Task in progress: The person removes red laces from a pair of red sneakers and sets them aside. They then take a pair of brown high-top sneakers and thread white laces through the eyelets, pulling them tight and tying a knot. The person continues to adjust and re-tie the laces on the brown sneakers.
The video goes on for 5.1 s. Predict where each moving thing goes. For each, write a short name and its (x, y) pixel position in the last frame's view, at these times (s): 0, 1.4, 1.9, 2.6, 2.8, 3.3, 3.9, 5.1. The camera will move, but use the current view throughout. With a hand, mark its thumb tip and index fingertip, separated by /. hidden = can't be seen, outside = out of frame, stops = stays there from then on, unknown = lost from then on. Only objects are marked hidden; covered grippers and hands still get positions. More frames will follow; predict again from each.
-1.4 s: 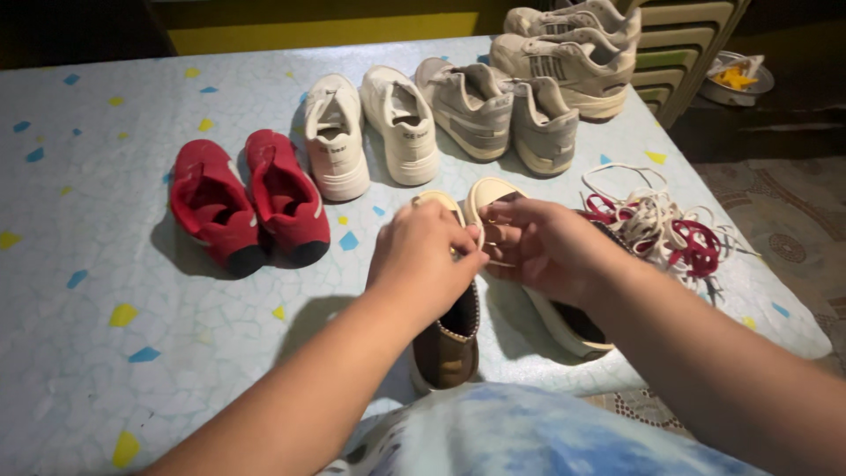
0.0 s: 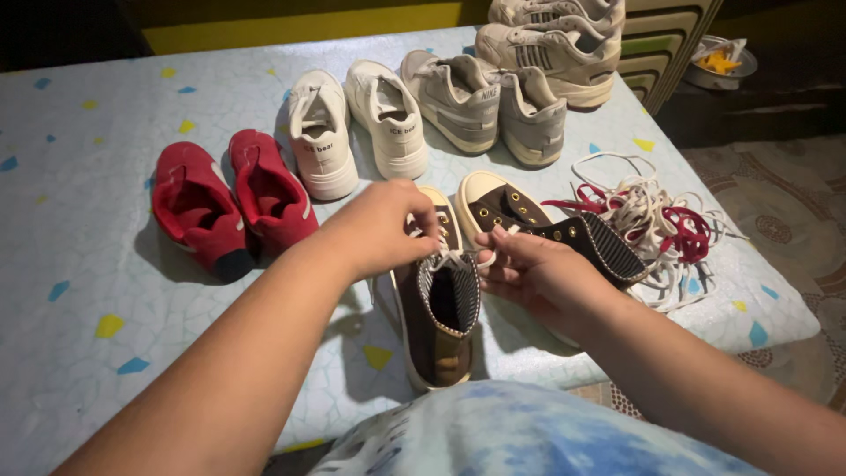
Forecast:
white shoelace: (452, 254) (477, 208) (461, 244) (477, 238) (449, 235) (421, 231) (422, 233) (428, 228)
left hand: (437, 251)/(435, 234) (483, 264)/(469, 251) (496, 197)/(495, 214) (495, 223)/(489, 230) (485, 171)/(476, 195) (435, 261)/(438, 274) (446, 257)/(439, 270) (432, 196)/(436, 222)
right hand: (504, 235)/(482, 241) (491, 189)/(469, 196) (491, 241)/(470, 241) (512, 197)/(484, 199) (491, 236)/(477, 246) (438, 254)/(481, 269) (437, 270)/(468, 277) (429, 268)/(435, 252)

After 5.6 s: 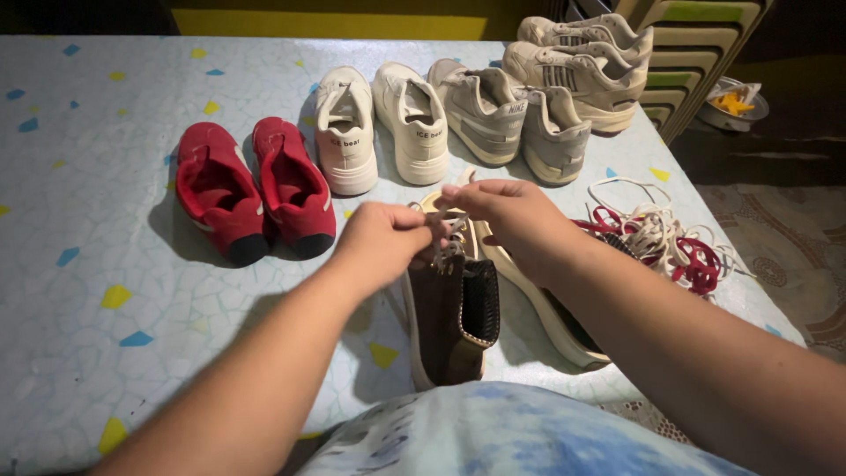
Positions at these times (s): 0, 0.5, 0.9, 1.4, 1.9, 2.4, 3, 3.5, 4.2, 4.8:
white shoelace: (447, 235) (435, 221) (444, 227) (434, 236) (458, 232) (452, 234) (483, 242) (485, 235) (497, 234) (523, 227)
left hand: (437, 232)/(450, 233) (413, 176)/(425, 174) (440, 245)/(444, 248) (385, 227)/(343, 201) (488, 280)/(457, 286) (478, 288)/(458, 279) (479, 265)/(470, 262) (511, 193)/(512, 203) (516, 224)/(511, 217) (514, 263)/(496, 257)
right hand: (456, 191)/(443, 204) (440, 236)/(435, 239) (453, 185)/(433, 192) (474, 216)/(463, 217) (488, 262)/(482, 275) (487, 249)/(478, 262) (502, 212)/(492, 216) (484, 256)/(478, 259) (553, 184)/(536, 206) (543, 197)/(522, 202)

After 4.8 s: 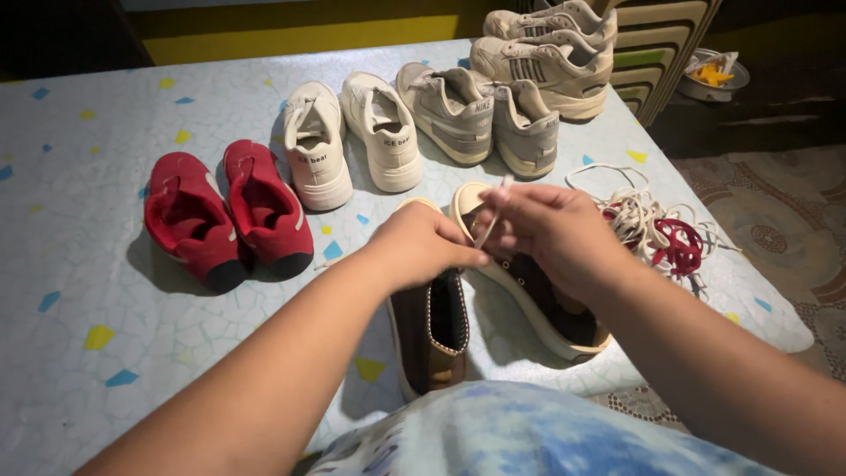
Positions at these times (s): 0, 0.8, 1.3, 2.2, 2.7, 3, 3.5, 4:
brown high-top sneaker: (428, 304) (425, 303) (417, 300) (400, 313) (410, 304) stops
white shoelace: (488, 227) (414, 244) (418, 240) (392, 263) (402, 234) (403, 240) (408, 243) (399, 247)
left hand: (483, 263)/(467, 259) (423, 275)/(422, 279) (425, 256)/(415, 269) (401, 227)/(415, 250) (407, 270)/(414, 263) (390, 211)/(405, 211) (394, 240)/(408, 245) (357, 233)/(319, 202)
right hand: (504, 196)/(485, 202) (434, 262)/(456, 264) (445, 286)/(452, 263) (407, 304)/(416, 278) (401, 193)/(401, 205) (407, 229)/(392, 228) (395, 221)/(397, 229) (391, 214)/(382, 214)

